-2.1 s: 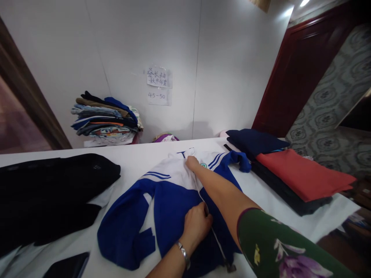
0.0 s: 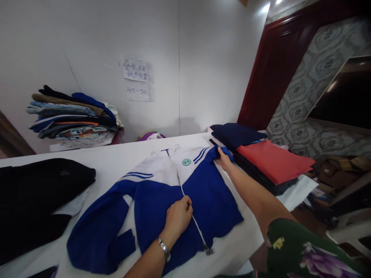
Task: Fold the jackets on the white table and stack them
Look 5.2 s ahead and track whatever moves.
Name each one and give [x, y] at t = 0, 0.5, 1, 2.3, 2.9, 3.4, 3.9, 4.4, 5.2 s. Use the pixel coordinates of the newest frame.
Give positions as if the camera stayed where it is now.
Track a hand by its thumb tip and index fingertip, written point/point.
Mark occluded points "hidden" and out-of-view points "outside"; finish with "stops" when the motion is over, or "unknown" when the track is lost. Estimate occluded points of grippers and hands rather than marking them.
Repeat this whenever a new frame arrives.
blue and white zip jacket: [174, 195] [173, 196] [173, 196] [172, 199] [177, 195] [176, 196] [176, 197] [182, 196] [188, 191]
left hand: [188, 207]/[191, 207] [188, 207]/[192, 207] [189, 207]/[192, 207] [187, 192]/[189, 201] [188, 200]/[187, 197] [180, 190]/[179, 190] [185, 195]/[184, 191] [180, 173]/[181, 170] [174, 117]/[172, 118]

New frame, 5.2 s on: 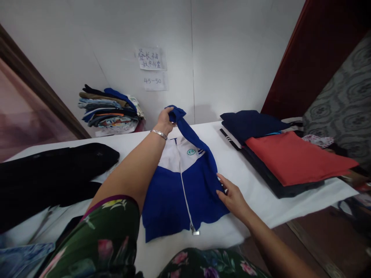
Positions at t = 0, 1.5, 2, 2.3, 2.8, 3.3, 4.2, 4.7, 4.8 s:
blue and white zip jacket: [181, 179] [170, 184] [169, 188] [170, 184] [171, 186] [170, 186] [170, 186] [172, 190] [168, 196]
left hand: [173, 108]/[171, 108] [147, 144]/[146, 142] [177, 166]/[184, 161] [188, 198]/[193, 191] [197, 210]/[202, 201] [214, 245]/[211, 203] [188, 223]/[199, 201] unknown
right hand: [216, 191]/[213, 174] [186, 207]/[181, 197] [187, 206]/[181, 197] [188, 209]/[181, 206] [198, 184]/[195, 178] [201, 166]/[202, 159] [195, 172]/[197, 160] [191, 160]/[188, 163] [190, 157]/[186, 160]

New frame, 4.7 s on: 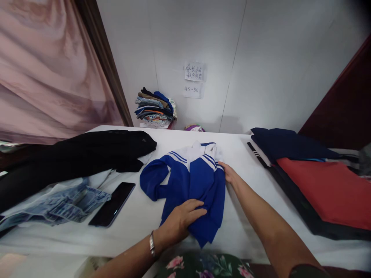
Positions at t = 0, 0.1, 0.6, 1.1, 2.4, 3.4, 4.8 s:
blue and white zip jacket: [194, 185] [193, 188] [205, 190] [216, 196] [196, 179] [200, 192] [197, 190]
right hand: [216, 163]/[213, 165] [215, 160]/[211, 162] [244, 171]/[246, 164] [260, 180]/[258, 174] [218, 156]/[222, 150] [272, 189]/[272, 188] [238, 179]/[239, 173]

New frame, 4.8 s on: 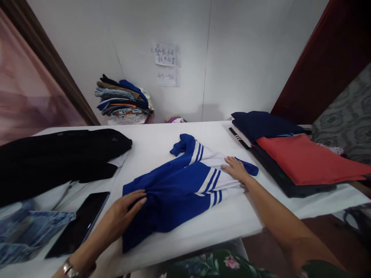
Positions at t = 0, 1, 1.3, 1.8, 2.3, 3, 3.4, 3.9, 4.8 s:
left hand: [146, 200]/[148, 193] [152, 165]/[150, 168] [153, 165]/[150, 170] [154, 165]/[150, 170] [155, 165]/[151, 170] [154, 165]/[151, 168] [154, 165]/[152, 166] [184, 177]/[182, 175] [182, 182]/[183, 182]
right hand: [224, 164]/[224, 159] [217, 146]/[217, 148] [215, 146]/[217, 148] [189, 139]/[193, 135] [185, 134]/[184, 133] [202, 156]/[199, 155] [207, 182]/[202, 175] [226, 167]/[219, 165] [222, 172]/[215, 171]

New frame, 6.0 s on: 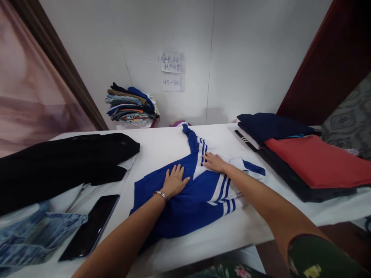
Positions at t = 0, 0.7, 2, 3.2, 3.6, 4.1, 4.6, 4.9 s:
blue and white zip jacket: [194, 189] [195, 187] [201, 192] [202, 190] [200, 191] [197, 192] stops
right hand: [203, 164]/[202, 157] [230, 161]/[230, 156] [227, 198]/[220, 186] [237, 210]/[228, 191] [240, 207]/[229, 193] [235, 188]/[230, 178] [228, 174]/[224, 167] [208, 148]/[205, 147]

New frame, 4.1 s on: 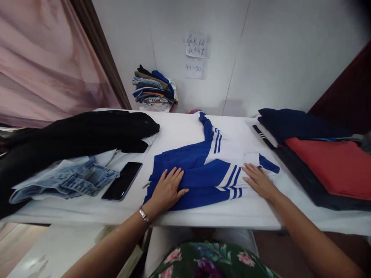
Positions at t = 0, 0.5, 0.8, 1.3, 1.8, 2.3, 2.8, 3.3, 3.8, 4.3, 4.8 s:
blue and white zip jacket: [206, 173] [206, 172] [206, 172] [208, 171] [204, 165] [206, 163] [212, 171] [211, 176] [208, 176] [208, 177] [203, 173]
left hand: [188, 188]/[186, 171] [186, 168]/[182, 157] [188, 165]/[182, 155] [188, 166]/[182, 156] [188, 166]/[182, 155] [186, 159]/[181, 150] [175, 156]/[178, 157] [174, 168]/[178, 169] [173, 170]/[178, 173] [172, 171]/[177, 173] [183, 150]/[192, 154]
right hand: [243, 178]/[239, 168] [238, 164]/[235, 158] [222, 137]/[219, 136] [211, 129]/[213, 129] [214, 118]/[215, 117] [242, 114]/[245, 110] [276, 152]/[279, 147] [281, 173]/[277, 170] [302, 181]/[302, 177] [299, 180]/[303, 179] [215, 152]/[214, 150]

